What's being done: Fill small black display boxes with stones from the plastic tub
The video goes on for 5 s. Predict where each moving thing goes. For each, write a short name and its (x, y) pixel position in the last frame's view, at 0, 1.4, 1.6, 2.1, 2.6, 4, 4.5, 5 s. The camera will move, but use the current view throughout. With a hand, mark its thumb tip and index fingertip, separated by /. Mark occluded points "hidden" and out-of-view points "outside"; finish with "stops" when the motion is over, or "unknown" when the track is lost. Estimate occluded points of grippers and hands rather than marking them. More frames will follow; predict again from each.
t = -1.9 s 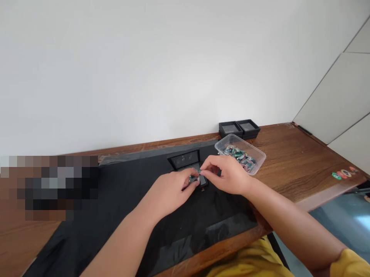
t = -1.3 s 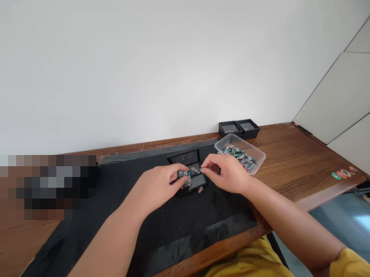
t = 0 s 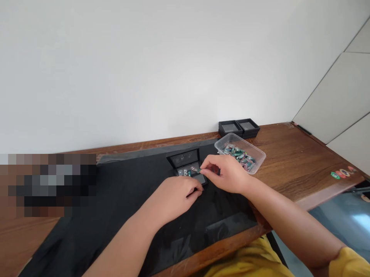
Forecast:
left hand: (196, 190)/(199, 196) (192, 176)/(194, 165) (191, 175)/(193, 167) (190, 173)/(191, 166) (189, 170)/(192, 170) (188, 167)/(193, 165) (188, 169)/(196, 167) (187, 170)/(190, 165)
right hand: (202, 171)/(204, 174) (197, 184)/(195, 178) (193, 185)/(192, 175) (193, 183)/(192, 171) (193, 184)/(193, 174) (193, 185)/(194, 175) (198, 172)/(200, 166) (197, 177)/(198, 170)

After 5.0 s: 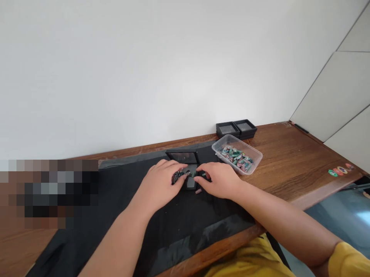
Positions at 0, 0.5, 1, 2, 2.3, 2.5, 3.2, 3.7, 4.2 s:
left hand: (186, 172)/(189, 168) (184, 172)/(191, 173) (190, 175)/(190, 171) (180, 176)/(178, 166) (182, 178)/(179, 166) (179, 179)/(174, 165) (182, 173)/(182, 167) (188, 175)/(189, 173) (189, 176)/(190, 176)
right hand: (195, 179)/(196, 172) (195, 177)/(196, 173) (206, 172)/(198, 171) (191, 184)/(193, 181) (191, 186)/(191, 181) (191, 186)/(191, 180) (189, 189)/(189, 177) (190, 187)/(193, 173) (190, 186)/(191, 175)

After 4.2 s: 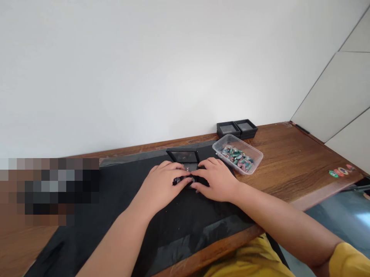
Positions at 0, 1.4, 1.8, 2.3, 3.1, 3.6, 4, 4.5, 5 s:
left hand: (189, 176)/(190, 176) (175, 183)/(168, 178) (178, 184)/(171, 175) (184, 184)/(175, 184) (190, 172)/(175, 182) (190, 171)/(175, 181) (185, 167)/(176, 182) (180, 167)/(176, 179) (182, 169)/(176, 181)
right hand: (190, 185)/(191, 174) (188, 191)/(190, 172) (193, 181)/(192, 176) (198, 172)/(197, 175) (201, 172)/(197, 173) (199, 173)/(201, 175) (200, 168)/(198, 172) (199, 169)/(193, 168) (199, 168)/(194, 170)

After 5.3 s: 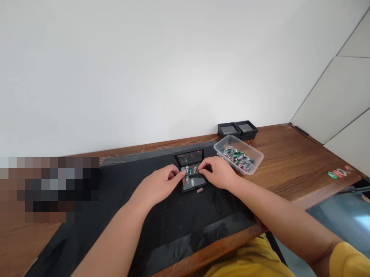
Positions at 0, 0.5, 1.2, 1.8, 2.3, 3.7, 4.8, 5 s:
small pink oval stone: (200, 190) (200, 190) (200, 190) (200, 190) (201, 192) hidden (198, 175) (198, 176)
left hand: (184, 171)/(178, 180) (185, 171)/(178, 180) (186, 172)/(178, 180) (186, 178)/(178, 181) (184, 183)/(178, 179) (186, 171)/(171, 183) (200, 178)/(196, 179) (200, 177)/(194, 179)
right hand: (201, 171)/(199, 172) (204, 170)/(198, 171) (202, 168)/(196, 171) (200, 172)/(195, 162) (199, 192)/(198, 187) (202, 169)/(200, 173) (192, 169)/(199, 175) (191, 170)/(199, 176)

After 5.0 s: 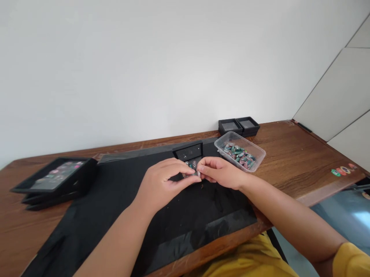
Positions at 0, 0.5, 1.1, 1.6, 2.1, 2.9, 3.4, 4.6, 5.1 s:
small pink oval stone: (199, 173) (198, 174) (195, 170) (196, 167) (194, 167) hidden hidden hidden hidden
left hand: (201, 175)/(194, 177) (202, 176)/(197, 172) (199, 172)/(198, 167) (196, 169)/(198, 162) (197, 168)/(200, 164) (188, 163)/(197, 160) (190, 164)/(198, 163) (195, 170)/(204, 164) (194, 168)/(201, 164)
right hand: (192, 167)/(199, 173) (191, 167)/(199, 175) (190, 170)/(199, 175) (192, 169)/(199, 171) (194, 166)/(199, 171) (204, 152)/(188, 172) (201, 174)/(188, 176) (220, 173)/(189, 180) (219, 173)/(188, 178)

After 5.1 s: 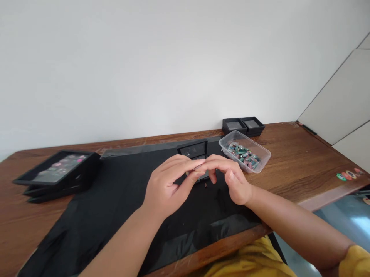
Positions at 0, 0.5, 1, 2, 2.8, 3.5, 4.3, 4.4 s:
small pink oval stone: hidden hidden (207, 163) (207, 164) (206, 165) (200, 194) (205, 179) (199, 173)
left hand: (199, 166)/(207, 163) (201, 168)/(207, 160) (202, 171)/(206, 157) (205, 169)/(206, 161) (204, 169)/(206, 162) (200, 197)/(199, 198) (201, 180)/(200, 189) (198, 173)/(195, 182)
right hand: (228, 173)/(194, 176) (230, 155)/(195, 174) (234, 141)/(206, 167) (219, 141)/(209, 169) (221, 140)/(209, 169) (232, 131)/(218, 154) (206, 159)/(205, 167) (202, 170)/(201, 171)

